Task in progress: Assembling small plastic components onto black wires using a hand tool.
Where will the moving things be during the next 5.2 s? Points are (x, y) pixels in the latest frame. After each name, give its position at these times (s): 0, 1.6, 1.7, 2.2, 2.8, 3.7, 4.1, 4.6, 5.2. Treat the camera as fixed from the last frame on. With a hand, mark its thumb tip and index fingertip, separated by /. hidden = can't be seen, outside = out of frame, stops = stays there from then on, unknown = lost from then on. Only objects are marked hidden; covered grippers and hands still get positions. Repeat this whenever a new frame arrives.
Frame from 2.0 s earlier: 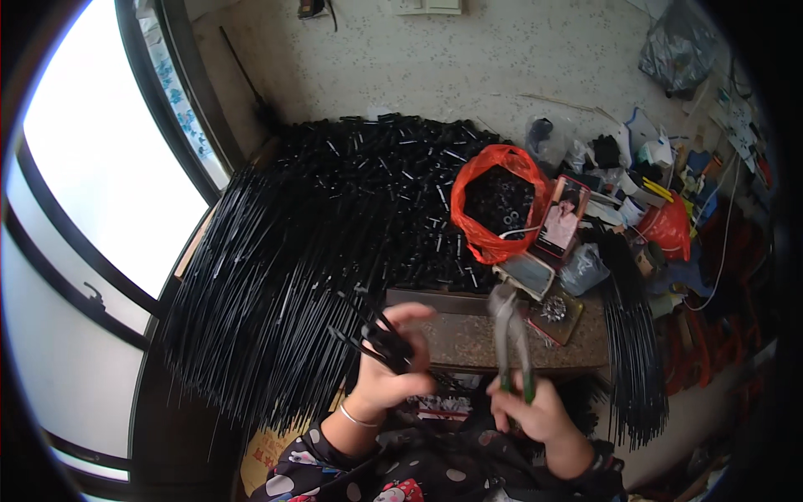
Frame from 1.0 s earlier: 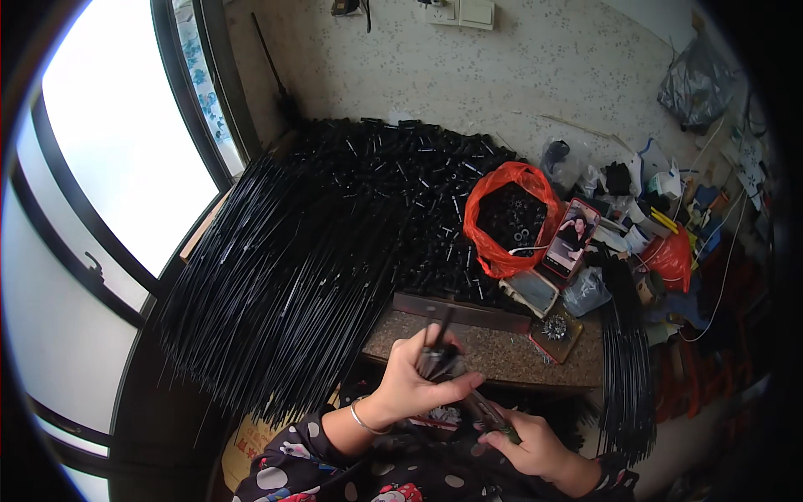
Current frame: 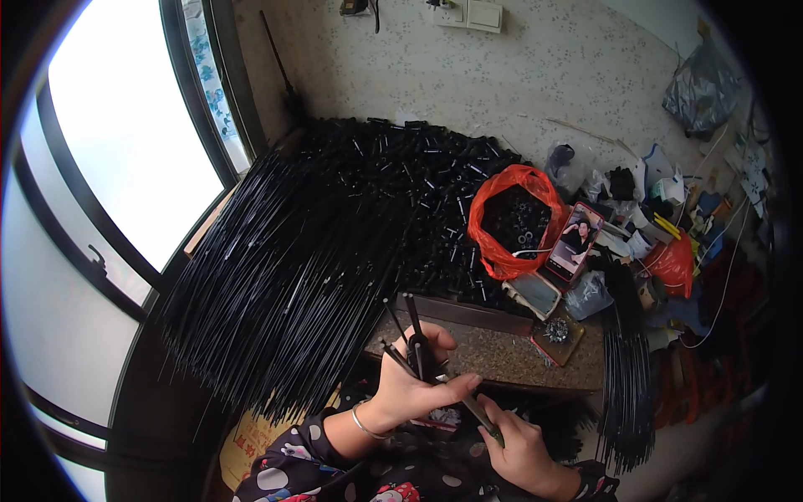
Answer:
green-handled pliers: (477, 409) (526, 357) stops
bundle of black umbrella ribs with plastic runner: (418, 351) (554, 399) (542, 397) (509, 371) (545, 333) (467, 385) (456, 411) (491, 380) (490, 390)
small black plastic cap: hidden hidden hidden hidden hidden (476, 355) (491, 360) (510, 365) (501, 368)
left hand: (469, 377)/(444, 347) (447, 403)/(456, 419) (452, 400)/(459, 416) (517, 376)/(498, 372) (483, 232)/(480, 233) (463, 355)/(477, 337) (467, 380)/(480, 372) (480, 376)/(479, 368) (491, 380)/(491, 365)
right hand: (485, 431)/(486, 399) (610, 405)/(592, 390) (579, 405)/(569, 392) (530, 370)/(533, 362) (563, 327)/(563, 322) (484, 379)/(483, 373) (488, 386)/(494, 371) (506, 378)/(504, 356) (502, 377)/(507, 362)

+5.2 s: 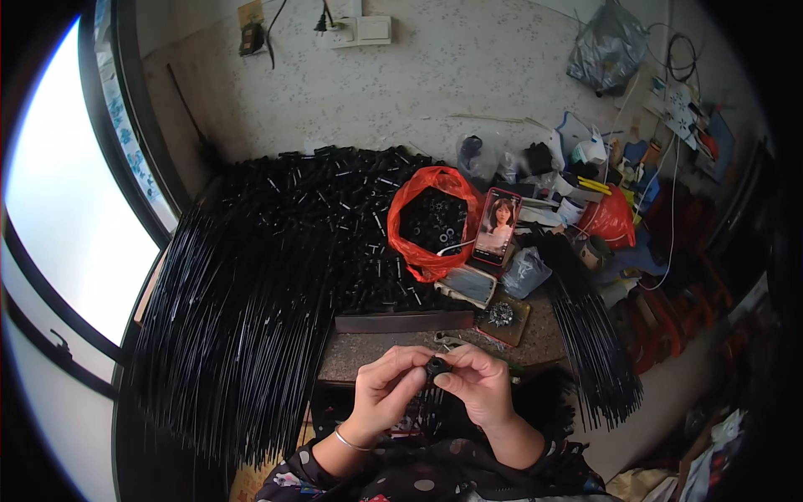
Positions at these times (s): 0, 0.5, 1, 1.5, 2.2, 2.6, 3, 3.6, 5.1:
green-handled pliers: (457, 343) (457, 343) (457, 343) (457, 343) (457, 343) (457, 343) (447, 379) (429, 425) (431, 412)
bundle of black umbrella ribs with plastic runner: (433, 389) (423, 408) (403, 406) (413, 397) (410, 388) (375, 391) (360, 373) (383, 387) (375, 384)
small black plastic cap: (437, 366) (420, 394) (399, 387) (401, 388) (405, 371) (371, 386) hidden hidden (369, 375)
left hand: (430, 380)/(425, 366) (432, 408)/(437, 384) (384, 389)/(417, 387) (411, 402)/(428, 385) (394, 377)/(415, 373) (405, 393)/(399, 395) (352, 350)/(389, 332) (376, 365)/(413, 350) (423, 392)/(405, 356)
right hand: (441, 374)/(442, 359) (427, 399)/(429, 358) (417, 404)/(434, 378) (421, 395)/(427, 369) (420, 389)/(429, 379) (487, 385)/(486, 361) (469, 423)/(476, 414) (460, 452)/(437, 450) (449, 440)/(427, 423)

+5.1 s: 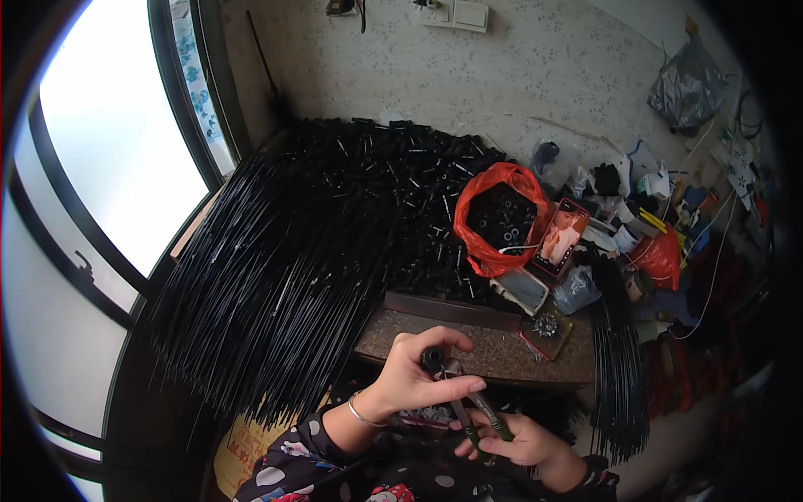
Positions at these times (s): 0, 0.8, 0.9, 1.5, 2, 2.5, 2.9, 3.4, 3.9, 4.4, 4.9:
green-handled pliers: (470, 408) (543, 309) (530, 311) (534, 313) (572, 332) (567, 354) (509, 368) (482, 411) (482, 397) (493, 349) (494, 350)
bundle of black umbrella ribs with plastic runner: (434, 369) (447, 359) (450, 359) (449, 360) (484, 379) (471, 392) (414, 355) (439, 369) (434, 360) (423, 354) (584, 332)
small black plastic cap: (430, 359) (442, 353) (445, 353) (446, 355) (483, 372) (469, 387) (411, 348) (436, 363) (428, 354) hidden hidden
left hand: (480, 387)/(471, 346) (477, 361)/(470, 342) (481, 361)/(474, 345) (480, 362)/(473, 352) (517, 391)/(511, 337) (509, 406)/(497, 343) (459, 392)/(454, 303) (478, 381)/(477, 345) (480, 367)/(471, 336) (451, 352)/(453, 317) (387, 332)/(399, 270)
right hand: (480, 440)/(462, 418) (540, 341)/(549, 332) (541, 339)/(549, 330) (550, 337)/(550, 326) (511, 376)/(515, 369) (482, 393)/(498, 381) (497, 420)/(491, 414) (494, 444)/(475, 425) (480, 422)/(481, 389) (492, 376)/(504, 359) (488, 378)/(505, 352)

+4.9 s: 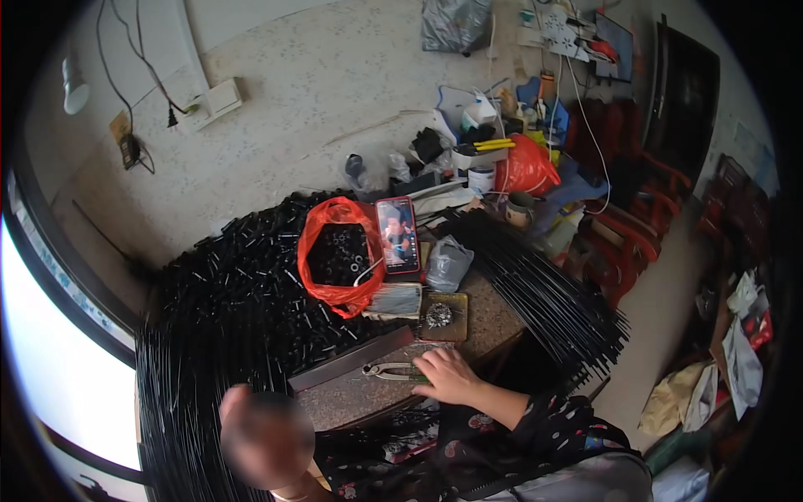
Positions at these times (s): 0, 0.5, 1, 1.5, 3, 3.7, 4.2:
green-handled pliers: (401, 371) (438, 362) stops
bundle of black umbrella ribs with plastic runner: (452, 314) (527, 235) hidden hidden hidden hidden hidden
large pile of long black ribs: (201, 395) (201, 395) (208, 422) (194, 421) (209, 420) (193, 435) (193, 435)
left hand: (232, 443)/(228, 390) (291, 403)/(279, 375) (159, 404)/(139, 405) (154, 384)/(154, 405) (210, 427)/(205, 429) (172, 404)/(166, 415) (173, 280)/(179, 286)
right hand: (412, 397)/(411, 367) (554, 266)/(558, 246) (474, 319)/(477, 288) (296, 450)/(255, 445) (382, 405)/(370, 391) (410, 384)/(401, 372) (418, 376)/(409, 365)

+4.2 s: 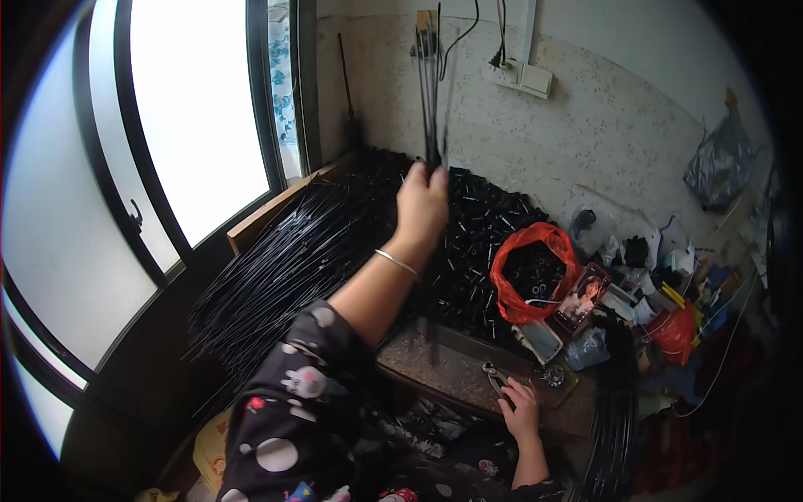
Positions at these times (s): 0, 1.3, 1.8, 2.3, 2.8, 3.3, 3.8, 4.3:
bundle of thin black ribs: (433, 169) (506, 327) (496, 346) (492, 340) (494, 311) (496, 348) (497, 348) (499, 333)
left hand: (446, 173)/(441, 181) (386, 300)/(383, 301) (393, 299)/(388, 296) (401, 288)/(399, 286) (489, 309)/(496, 308) (392, 334)/(390, 322) (376, 291)/(379, 278) (513, 331)/(524, 324)
right hand: (503, 403)/(507, 391) (491, 378)/(488, 369) (481, 389)/(478, 382) (479, 385)/(477, 378) (472, 373)/(487, 352) (479, 388)/(477, 378) (481, 386)/(479, 379) (456, 417)/(469, 394)

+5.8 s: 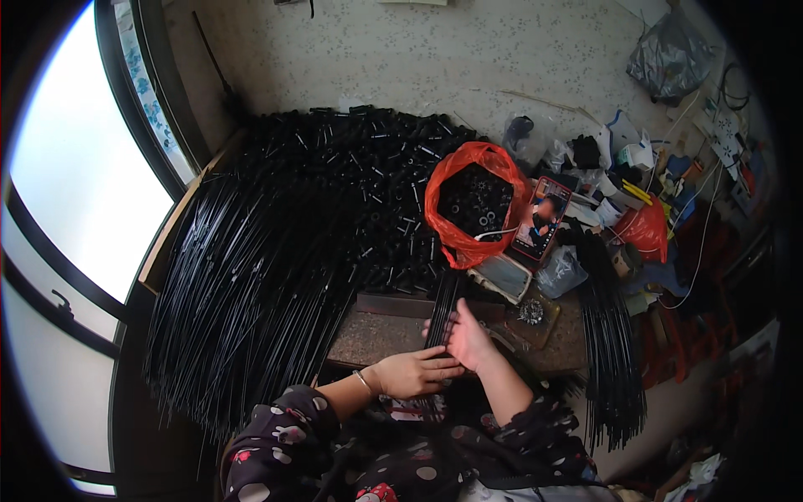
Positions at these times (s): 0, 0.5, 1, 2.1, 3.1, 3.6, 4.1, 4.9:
bundle of thin black ribs: (439, 329) (425, 330) (426, 331) (432, 312) (423, 319) (419, 319) (423, 320) (422, 333)
left hand: (427, 391)/(443, 386) (437, 385)/(453, 369) (442, 382)/(456, 364) (457, 376)/(470, 363) (466, 372)/(474, 354) (470, 385)/(476, 362) (466, 383)/(471, 364) (417, 404)/(429, 356)
right hand: (467, 300)/(443, 314) (442, 383)/(433, 366) (443, 378)/(436, 364) (497, 283)/(500, 278) (496, 368)/(484, 357) (493, 365)/(482, 359) (469, 367)/(455, 350) (506, 274)/(509, 274)

